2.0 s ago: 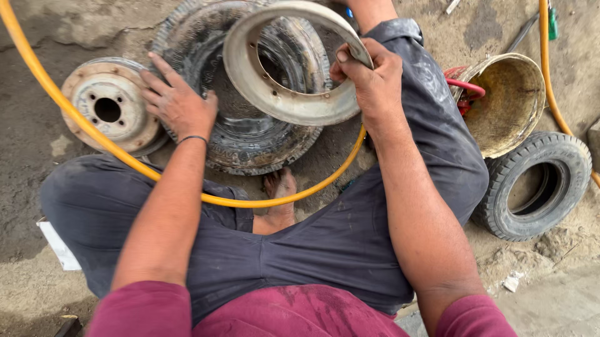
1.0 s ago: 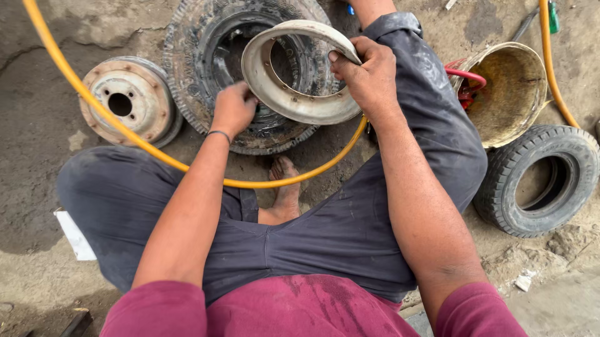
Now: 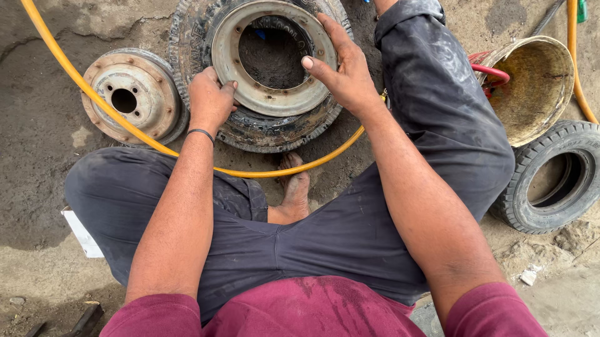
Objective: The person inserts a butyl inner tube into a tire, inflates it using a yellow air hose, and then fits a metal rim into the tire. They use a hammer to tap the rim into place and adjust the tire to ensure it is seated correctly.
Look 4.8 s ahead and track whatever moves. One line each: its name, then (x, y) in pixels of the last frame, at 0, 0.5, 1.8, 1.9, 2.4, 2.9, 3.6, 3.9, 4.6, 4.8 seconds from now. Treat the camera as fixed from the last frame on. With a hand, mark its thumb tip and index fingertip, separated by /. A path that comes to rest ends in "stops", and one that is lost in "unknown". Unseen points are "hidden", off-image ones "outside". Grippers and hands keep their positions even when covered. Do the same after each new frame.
white metal rim ring: (274, 58) (274, 62) (262, 64) (260, 66) (263, 63) (255, 86) (253, 72) (252, 69) (253, 68) (253, 59)
left hand: (233, 81)/(230, 78) (236, 86)/(229, 89) (282, 103)/(265, 103) (282, 103)/(266, 102) (274, 113)/(267, 108) (277, 124)/(262, 116) (285, 131)/(260, 114) (287, 132)/(260, 113) (282, 107)/(262, 90) (258, 98)/(249, 96)
right hand: (304, 65)/(321, 16) (300, 69)/(321, 17) (307, 81)/(318, 67) (309, 83)/(319, 71) (308, 87)/(318, 67) (312, 94)/(315, 70) (311, 95)/(317, 71) (311, 92)/(318, 80) (309, 77)/(317, 66) (309, 72)/(316, 62)

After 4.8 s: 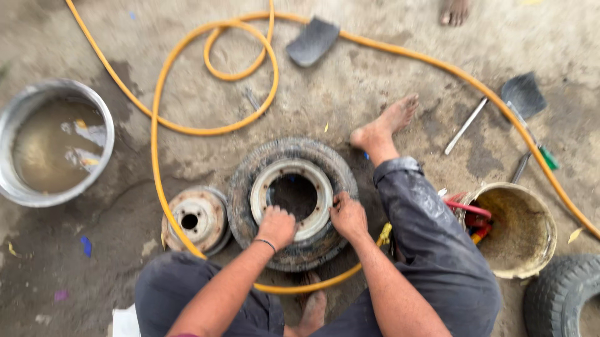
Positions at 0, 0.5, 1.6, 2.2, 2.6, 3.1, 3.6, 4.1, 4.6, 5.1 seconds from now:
white metal rim ring: (292, 199) (289, 189) (291, 186) (293, 190) (294, 196) (296, 194) (306, 196) stops
left hand: (292, 226)/(286, 225) (289, 218)/(291, 216) (291, 207)/(291, 208) (293, 216)/(293, 215) (305, 225)/(295, 223) (306, 222)/(297, 224) (315, 245)/(308, 230) (315, 283)/(318, 229) (318, 262)/(321, 213) (299, 240)/(301, 217)
right hand: (331, 209)/(336, 202) (328, 196)/(335, 192) (329, 197)/(335, 193) (328, 198)/(337, 193) (337, 207)/(342, 203) (336, 205)/(343, 202) (385, 187)/(396, 187) outside (415, 288)/(413, 296) outside

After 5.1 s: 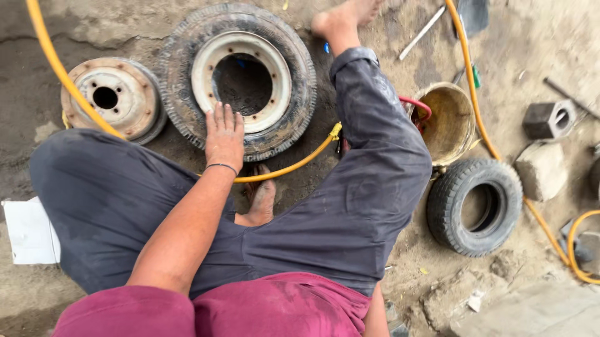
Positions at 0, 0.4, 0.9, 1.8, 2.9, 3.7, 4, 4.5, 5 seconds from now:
steel club hammer: (478, 256) (575, 231) (254, 45) (231, 71) (560, 89) (396, 155) (320, 136) (355, 111) (306, 138)
left hand: (236, 137)/(237, 111) (245, 134)/(243, 107) (248, 130)/(246, 108) (257, 126)/(253, 106) (265, 104)/(248, 89) (178, 71)/(168, 74) (186, 77)/(177, 78) (200, 91)/(193, 90) (245, 108)/(237, 104)
right hand: (411, 217)/(396, 225) outside/(544, 229) (257, 81)/(270, 98) (249, 110)/(263, 108) (402, 36)/(407, 67) (276, 127)/(305, 133) (277, 138)/(285, 137) (305, 130)/(318, 137) (324, 172)/(329, 170)

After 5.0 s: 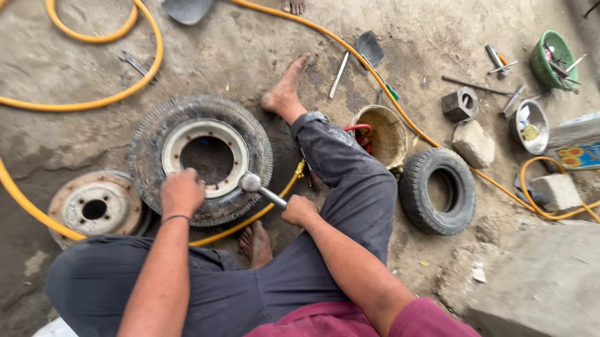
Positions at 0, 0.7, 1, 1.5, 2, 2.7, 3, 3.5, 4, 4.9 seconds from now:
worn muddy tire: (202, 160) (202, 160) (202, 160) (202, 160) (202, 160) (202, 160) (183, 148) (188, 166) (224, 166) (233, 185)
white metal rim ring: (205, 158) (205, 158) (205, 158) (205, 158) (205, 158) (205, 158) (180, 144) (205, 166) hidden hidden
steel club hammer: (262, 190) (238, 188) (248, 163) (240, 168) (250, 230) (253, 222) (258, 237) stops
left hand: (202, 180)/(194, 179) (202, 189)/(202, 191) (201, 185)/(199, 187) (188, 165)/(180, 176) (183, 169)/(178, 175) (226, 215)/(222, 176) (243, 196)/(216, 145) (136, 171)/(148, 157) (213, 154)/(187, 135) (231, 150)/(204, 141)
right hand: (287, 213)/(291, 210) (251, 207)/(256, 208) (253, 189)/(256, 186) (249, 191)/(255, 187) (263, 223)/(262, 220) (263, 219)/(264, 207) (251, 194)/(251, 192) (236, 192)/(230, 187) (246, 165)/(228, 169) (266, 162)/(231, 164)

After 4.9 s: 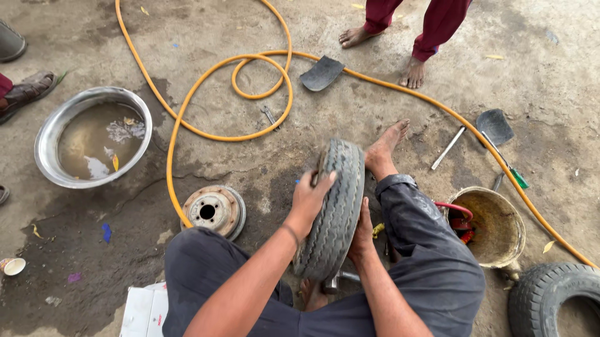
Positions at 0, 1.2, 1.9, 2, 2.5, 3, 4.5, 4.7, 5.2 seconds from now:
worn muddy tire: (332, 211) (350, 208) (336, 198) (337, 193) (336, 191) (340, 198) (336, 194) (324, 178) (308, 170)
white metal rim ring: hidden hidden hidden hidden hidden hidden hidden (336, 187) (309, 170)
left hand: (336, 178)/(321, 170) (345, 191)/(339, 186) (324, 181)/(324, 196) (327, 180)/(323, 196) (326, 186)/(324, 183) (332, 193)/(323, 180) (304, 182)/(304, 178) (255, 179)/(269, 181) (273, 199)/(257, 190)
right hand: (366, 201)/(337, 195) (380, 200)/(350, 194) (361, 197)/(339, 198) (364, 198)/(339, 195) (361, 196)/(337, 190) (366, 196)/(341, 194) (368, 202)/(341, 195) (320, 214)/(322, 208) (305, 230)/(317, 211)

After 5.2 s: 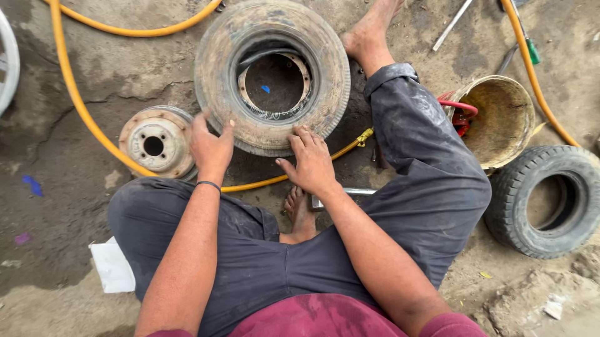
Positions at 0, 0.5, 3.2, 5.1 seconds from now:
worn muddy tire: (273, 77) (274, 89) stops
left hand: (231, 124)/(208, 114) (260, 77)/(239, 26) unknown
right hand: (280, 161)/(291, 135) (278, 101)/(285, 66) (268, 101)/(275, 66) (259, 95)/(257, 58)

